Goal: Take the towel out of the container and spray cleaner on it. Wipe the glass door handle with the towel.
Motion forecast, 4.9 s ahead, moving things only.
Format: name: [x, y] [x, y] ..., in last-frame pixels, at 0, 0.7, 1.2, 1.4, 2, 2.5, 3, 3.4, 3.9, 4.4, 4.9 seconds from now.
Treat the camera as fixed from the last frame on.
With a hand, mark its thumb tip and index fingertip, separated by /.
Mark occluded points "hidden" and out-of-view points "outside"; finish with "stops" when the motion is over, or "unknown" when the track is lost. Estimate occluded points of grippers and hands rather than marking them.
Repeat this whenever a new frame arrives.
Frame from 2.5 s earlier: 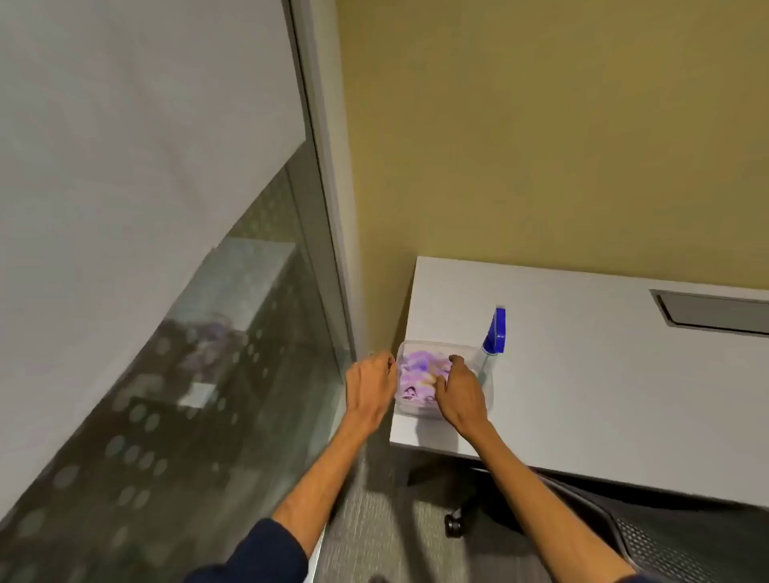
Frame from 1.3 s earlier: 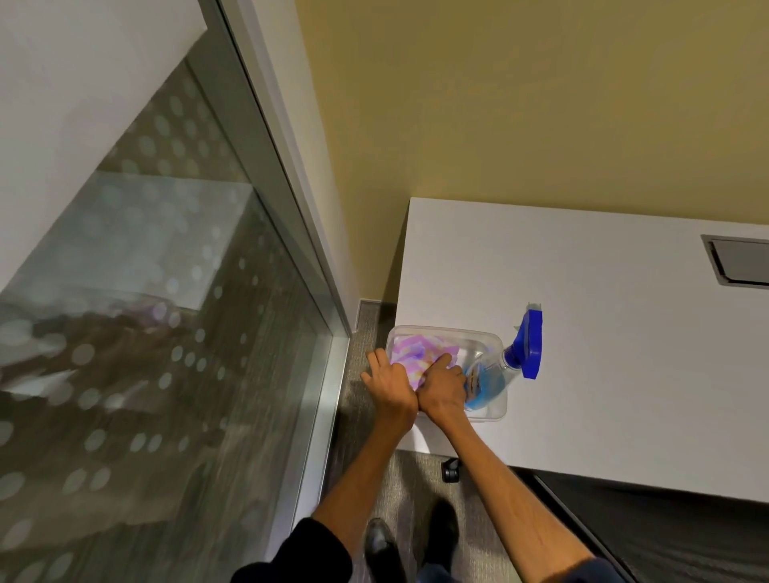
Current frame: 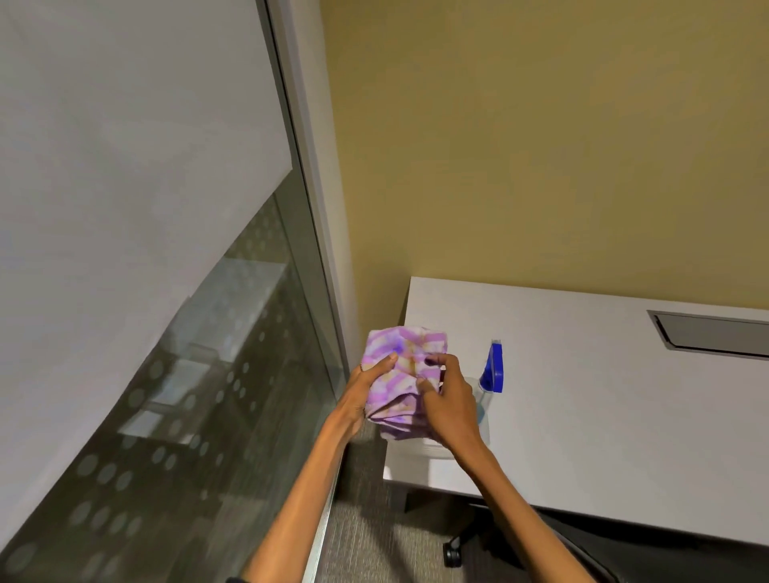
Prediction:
pink and purple patterned towel: [404, 379] [402, 381] [398, 366] [407, 358] [412, 361] [417, 359] [399, 377] [390, 395] [390, 400] [398, 393] [362, 436]
spray bottle with blue nozzle: [488, 387] [479, 402] [490, 396] [482, 449] [491, 473] [484, 491] [494, 395] [474, 391] [472, 398] stops
left hand: [401, 359]/[405, 361] [395, 364]/[398, 366] [366, 333]/[388, 347] [376, 324]/[399, 339] [382, 328]/[401, 342] [386, 328]/[402, 339] [368, 345]/[387, 359] [357, 363]/[377, 375] [360, 368]/[378, 380] [366, 358]/[382, 372] [338, 400]/[359, 408]
right hand: [421, 371]/[431, 357] [459, 394]/[490, 355] [478, 340]/[466, 359] [456, 351]/[465, 390] [480, 372]/[464, 413] [463, 397]/[456, 434] [512, 318]/[485, 337] [475, 341]/[474, 347] [470, 353]/[472, 356] [483, 358]/[514, 331] [369, 429]/[373, 407]

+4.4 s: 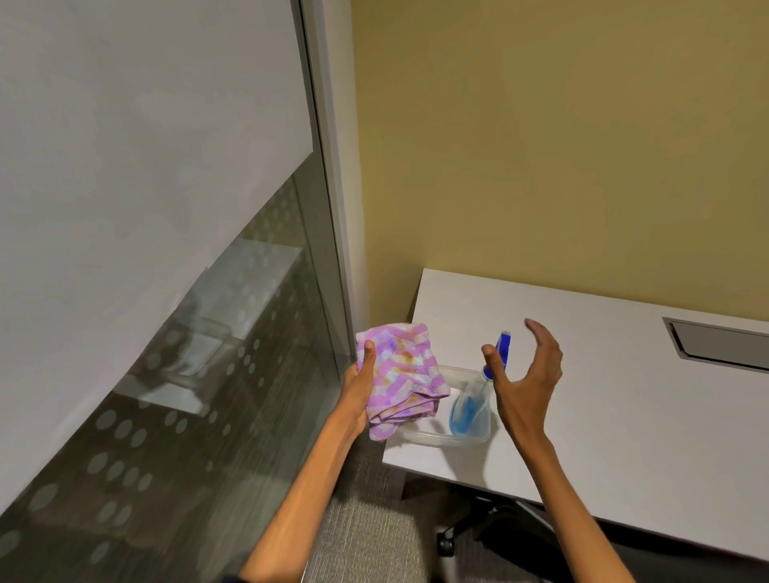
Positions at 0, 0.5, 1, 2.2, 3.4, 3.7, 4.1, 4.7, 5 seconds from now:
pink and purple patterned towel: [402, 377] [365, 414] [335, 526] hidden hidden hidden hidden hidden hidden
left hand: [373, 342]/[388, 357] [344, 378]/[363, 389] [282, 497]/[317, 491] unknown
right hand: [489, 348]/[522, 325] [373, 407]/[378, 387] [349, 478]/[362, 440] unknown

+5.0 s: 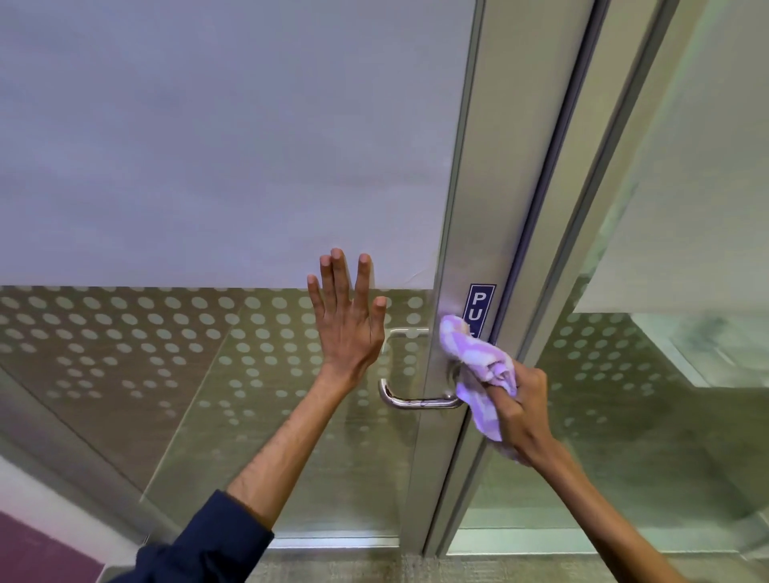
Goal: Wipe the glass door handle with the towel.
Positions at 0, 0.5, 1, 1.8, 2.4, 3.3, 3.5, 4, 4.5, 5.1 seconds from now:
pink and purple patterned towel: [481, 373] [460, 379] [453, 392] [423, 412] [420, 414] [440, 415] [446, 411] [447, 404] [428, 401] [363, 452]
right hand: [485, 375]/[476, 376] [457, 402]/[447, 364] [449, 417]/[448, 381] [390, 424]/[411, 386] [373, 425]/[379, 380] [410, 444]/[394, 411] [419, 435]/[406, 400] [447, 409]/[457, 371] [412, 412]/[416, 382] [370, 445]/[362, 428]

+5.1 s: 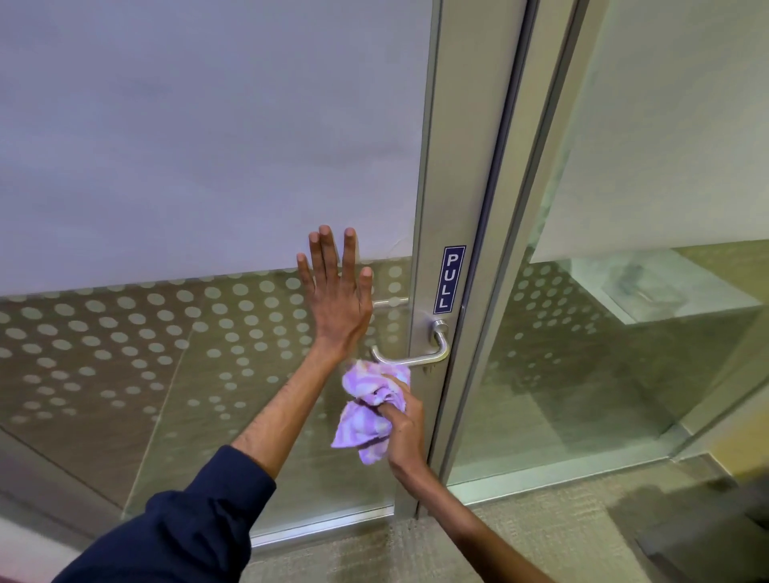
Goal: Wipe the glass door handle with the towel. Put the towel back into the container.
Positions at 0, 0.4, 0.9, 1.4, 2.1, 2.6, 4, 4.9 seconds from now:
pink and purple patterned towel: [370, 406] [432, 345] [403, 357] [388, 345] [459, 352] [419, 374] [722, 412] outside
left hand: [357, 263]/[336, 226] [358, 264]/[335, 227] [358, 265]/[336, 226] [357, 267]/[338, 229] [349, 279]/[343, 237] [349, 290]/[342, 250] [699, 368]/[675, 368] outside
right hand: [375, 400]/[366, 386] [430, 322]/[424, 332] [401, 325]/[406, 345] [391, 320]/[380, 324] [475, 329]/[457, 329] [427, 352]/[418, 359] [752, 385]/[707, 373] outside

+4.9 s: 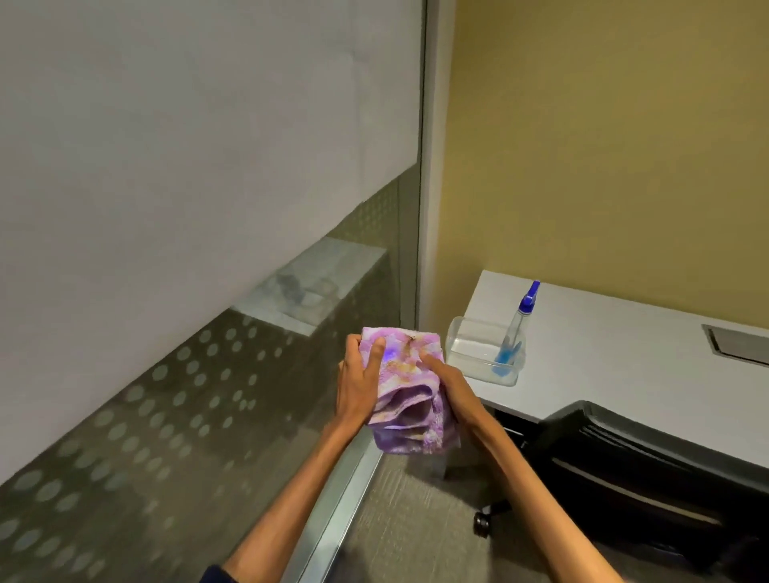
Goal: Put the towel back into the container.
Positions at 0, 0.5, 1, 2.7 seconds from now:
pink and purple patterned towel: [407, 388] [449, 349] [476, 312] [473, 328]
left hand: [379, 339]/[371, 352] [438, 327]/[424, 313] [461, 305]/[456, 291] [463, 312]/[471, 306]
right hand: [418, 355]/[409, 368] [461, 332]/[459, 334] [476, 309]/[488, 305] [478, 328]/[488, 327]

